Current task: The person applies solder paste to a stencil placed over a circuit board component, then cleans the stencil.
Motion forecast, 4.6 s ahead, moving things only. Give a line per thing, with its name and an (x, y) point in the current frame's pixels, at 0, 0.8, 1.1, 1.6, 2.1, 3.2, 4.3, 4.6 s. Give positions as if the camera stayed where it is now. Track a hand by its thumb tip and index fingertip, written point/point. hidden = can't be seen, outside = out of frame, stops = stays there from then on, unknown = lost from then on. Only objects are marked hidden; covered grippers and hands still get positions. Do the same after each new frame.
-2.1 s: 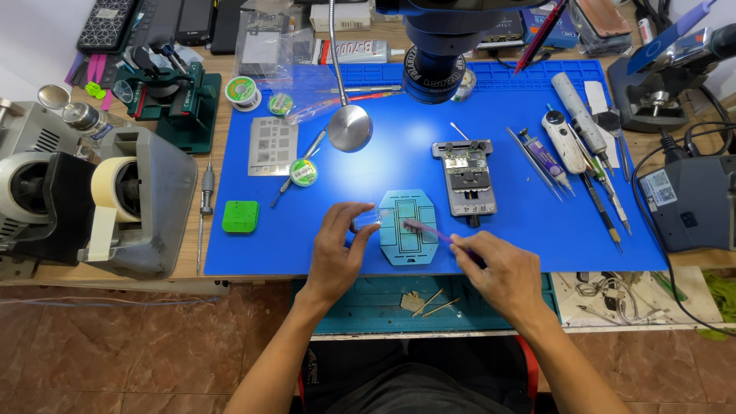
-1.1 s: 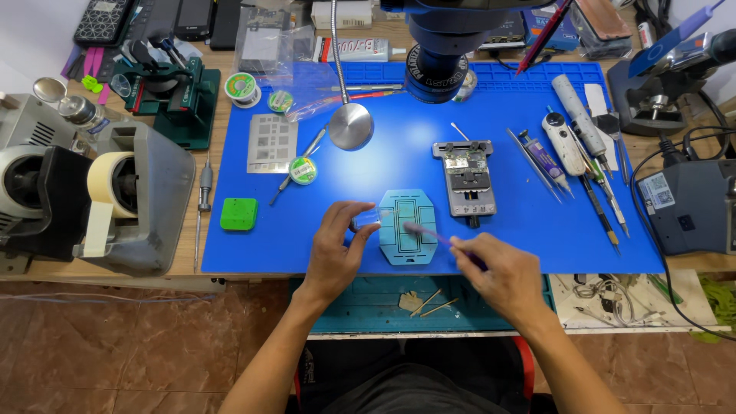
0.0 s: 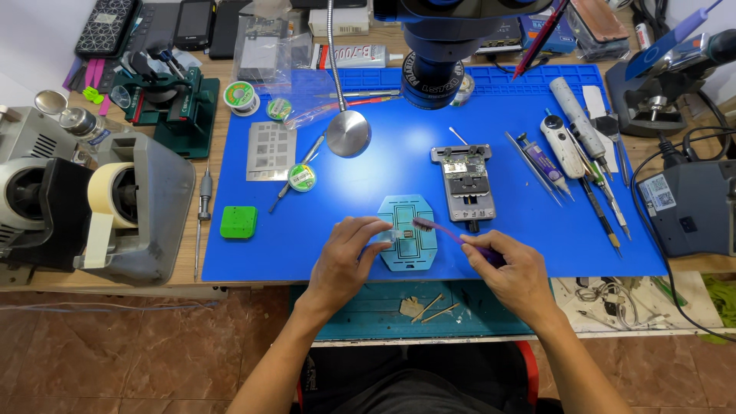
purple toothbrush: (466, 241) (459, 252) (457, 251) (458, 250) (459, 253) (464, 244) (457, 254) (456, 247)
small clear dropper bottle: (381, 236) (366, 224) (366, 225) (366, 226) (369, 229) (379, 236) (367, 226) (366, 225)
left hand: (386, 241)/(391, 224) (371, 227)/(371, 208) (372, 228)/(373, 209) (372, 229)/(375, 209) (376, 231)/(378, 213) (381, 239)/(388, 222) (371, 230)/(375, 210) (371, 229)/(373, 210)
right hand: (463, 245)/(462, 247) (456, 254)/(457, 253) (454, 253)/(457, 257) (456, 254)/(456, 256) (459, 258)/(460, 258) (465, 250)/(462, 247) (453, 257)/(456, 257) (452, 252)/(452, 251)

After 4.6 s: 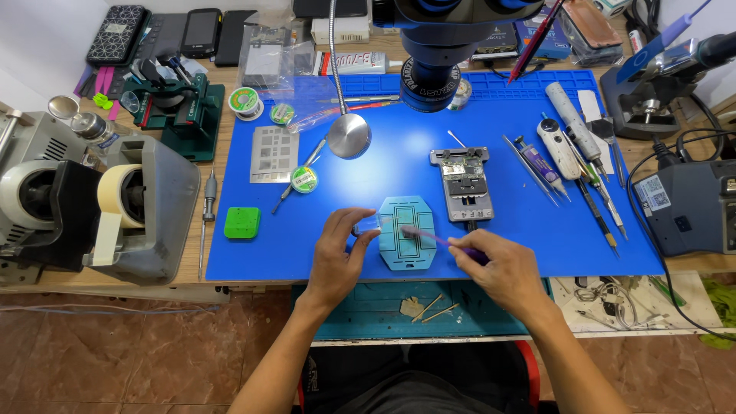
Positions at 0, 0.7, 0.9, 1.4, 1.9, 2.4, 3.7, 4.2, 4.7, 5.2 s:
purple toothbrush: (455, 246) (459, 252) (460, 239) (460, 250) (463, 244) (460, 249) (459, 245) (458, 254) (456, 240) (459, 261)
right hand: (451, 251)/(452, 251) (457, 255)/(458, 255) (461, 246)/(458, 244) (454, 255)/(459, 256) (460, 250)/(464, 253) (451, 254)/(459, 257) (453, 249)/(461, 253) (453, 256)/(460, 260) (450, 242)/(456, 247) (460, 266)/(460, 264)

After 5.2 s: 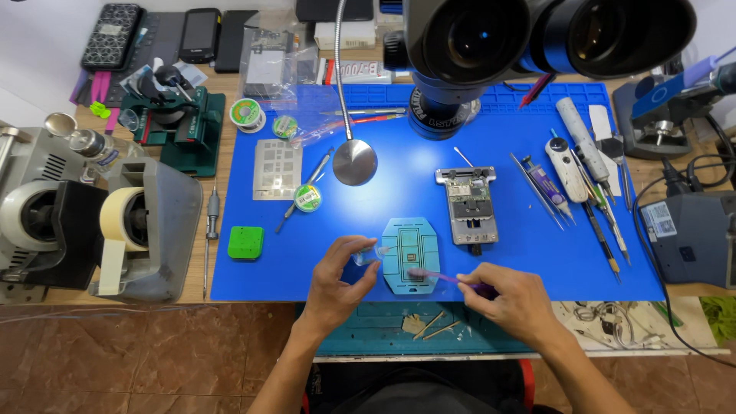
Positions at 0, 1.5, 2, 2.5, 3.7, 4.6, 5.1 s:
purple toothbrush: (461, 283) (462, 285) (458, 265) (463, 280) (461, 269) (463, 267) (462, 277)
right hand: (462, 289)/(461, 286) (461, 288)/(464, 286) (451, 270)/(456, 271) (460, 282)/(466, 285) (451, 271)/(462, 274) (462, 274)/(461, 272) (458, 279)/(463, 283)

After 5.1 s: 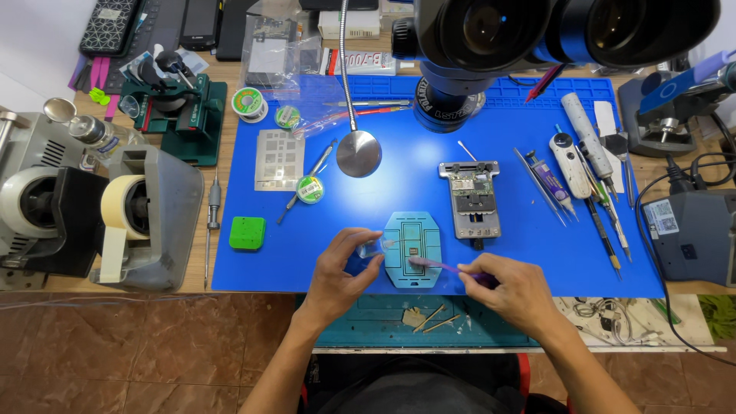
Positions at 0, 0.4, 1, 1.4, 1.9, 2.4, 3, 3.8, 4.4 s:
purple toothbrush: (465, 271) (463, 278) (462, 271) (477, 251) (478, 254) (477, 256) (475, 258) (459, 269) (460, 268)
small clear dropper bottle: (370, 248) (370, 248) (369, 248) (379, 250) (387, 250) (389, 249) (385, 249) (374, 241) (373, 241)
left hand: (378, 254)/(381, 233) (379, 254)/(380, 232) (378, 254)/(380, 233) (383, 257)/(396, 237) (376, 259)/(403, 243) (375, 259)/(404, 241) (382, 255)/(402, 240) (374, 247)/(381, 226) (372, 247)/(379, 225)
right hand: (461, 274)/(465, 278) (461, 281)/(465, 282) (456, 273)/(464, 276) (477, 258)/(481, 259) (476, 259)/(477, 263) (476, 259)/(477, 262) (471, 263)/(473, 263) (454, 268)/(459, 270) (456, 271)/(461, 272)

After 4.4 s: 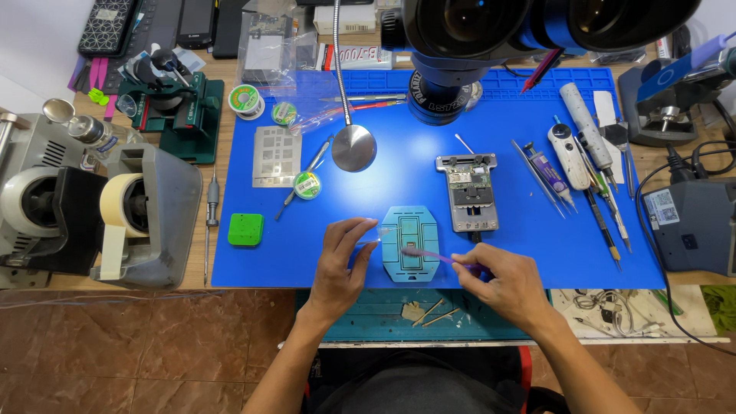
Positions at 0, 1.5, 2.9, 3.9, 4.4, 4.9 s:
purple toothbrush: (458, 262) (468, 254) (460, 261) (469, 254) (467, 250) (499, 246)
left hand: (369, 242)/(374, 220) (375, 248)/(372, 221) (374, 247)/(374, 222) (375, 248)/(374, 222) (376, 248)/(375, 224) (363, 236)/(357, 213)
right hand: (453, 265)/(459, 266) (462, 255)/(468, 259) (455, 265)/(461, 266) (466, 259)/(467, 258) (465, 257)/(465, 255) (500, 261)/(499, 251)

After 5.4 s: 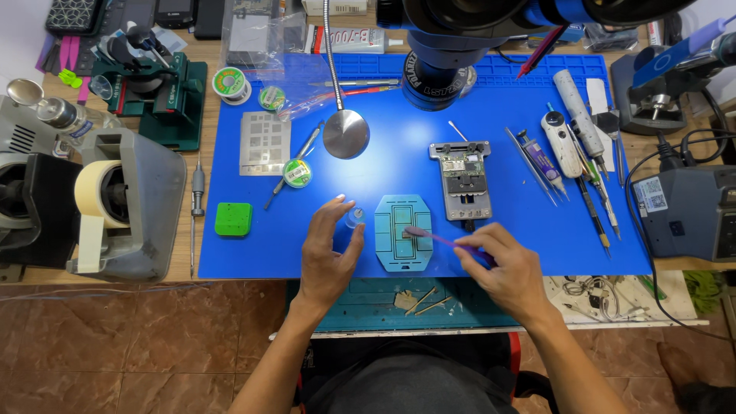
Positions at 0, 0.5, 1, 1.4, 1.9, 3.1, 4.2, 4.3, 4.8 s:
purple toothbrush: (460, 247) (455, 242) (453, 242) (451, 241) (452, 246) (530, 211) stops
small clear dropper bottle: (354, 217) (354, 217) (355, 215) (354, 215) (353, 215) (354, 195) stops
left hand: (359, 226)/(353, 202) (359, 227)/(353, 203) (359, 226)/(353, 202) (359, 225)/(353, 200) (359, 224)/(352, 199) (371, 260)/(366, 232) (367, 263)/(367, 246) (380, 257)/(400, 238) (279, 169)/(274, 155)
right hand: (455, 250)/(456, 246) (454, 245)/(454, 241) (453, 247)/(452, 245) (453, 246)/(450, 242) (453, 255)/(450, 251) (403, 277)/(435, 223) (408, 266)/(423, 207) (409, 312)/(423, 235) (504, 197)/(530, 152)

